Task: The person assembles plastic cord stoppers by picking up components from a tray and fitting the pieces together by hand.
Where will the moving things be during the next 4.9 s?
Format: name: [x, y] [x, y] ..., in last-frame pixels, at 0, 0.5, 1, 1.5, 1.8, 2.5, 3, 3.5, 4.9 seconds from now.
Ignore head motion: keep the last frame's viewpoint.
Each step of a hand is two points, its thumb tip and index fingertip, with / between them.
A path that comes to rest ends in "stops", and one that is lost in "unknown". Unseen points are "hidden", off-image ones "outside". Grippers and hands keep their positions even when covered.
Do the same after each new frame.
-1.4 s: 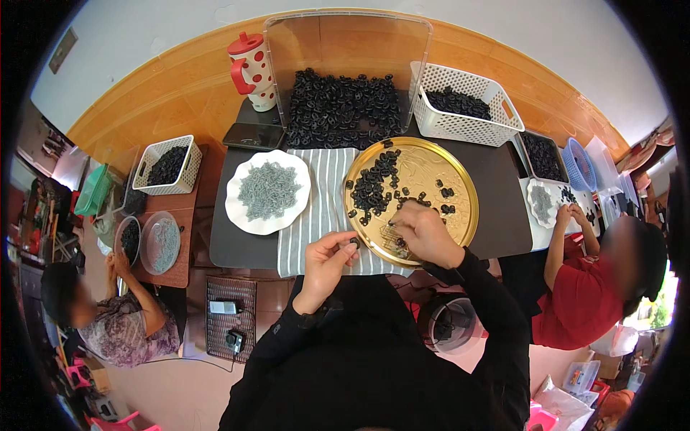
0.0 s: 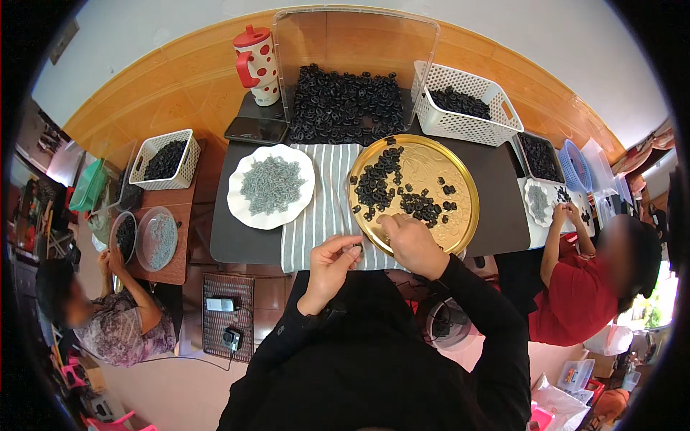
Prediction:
black plastic cord stopper shell: [357, 248] [380, 244] [383, 237] [387, 238] [388, 238] [390, 240] [390, 243] [393, 246] [325, 235]
left hand: [358, 249]/[363, 239] [376, 247]/[380, 239] [382, 235]/[385, 237] [387, 237]/[388, 237] [387, 238]/[388, 238] [389, 239]/[388, 239] [388, 242]/[387, 236] [390, 247]/[392, 242] [279, 287]/[282, 275]
right hand: [390, 236]/[387, 223] [399, 246]/[391, 224] [397, 240]/[402, 221] [396, 238]/[404, 220] [396, 240]/[404, 223] [399, 241]/[407, 227] [403, 240]/[408, 230] [402, 242]/[409, 229] [468, 244]/[475, 236]

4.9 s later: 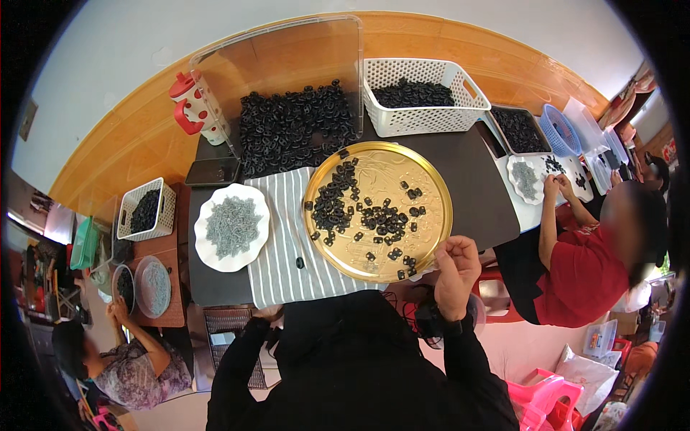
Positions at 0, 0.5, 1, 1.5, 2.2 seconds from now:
left hand: [281, 310]/[282, 299] [285, 315]/[288, 304] [276, 313]/[279, 304] [316, 330]/[316, 323] [358, 244]/[359, 238]
right hand: [442, 251]/[449, 242] [438, 251]/[444, 241] [428, 253]/[433, 244] [426, 258]/[432, 249] [421, 261]/[428, 254]

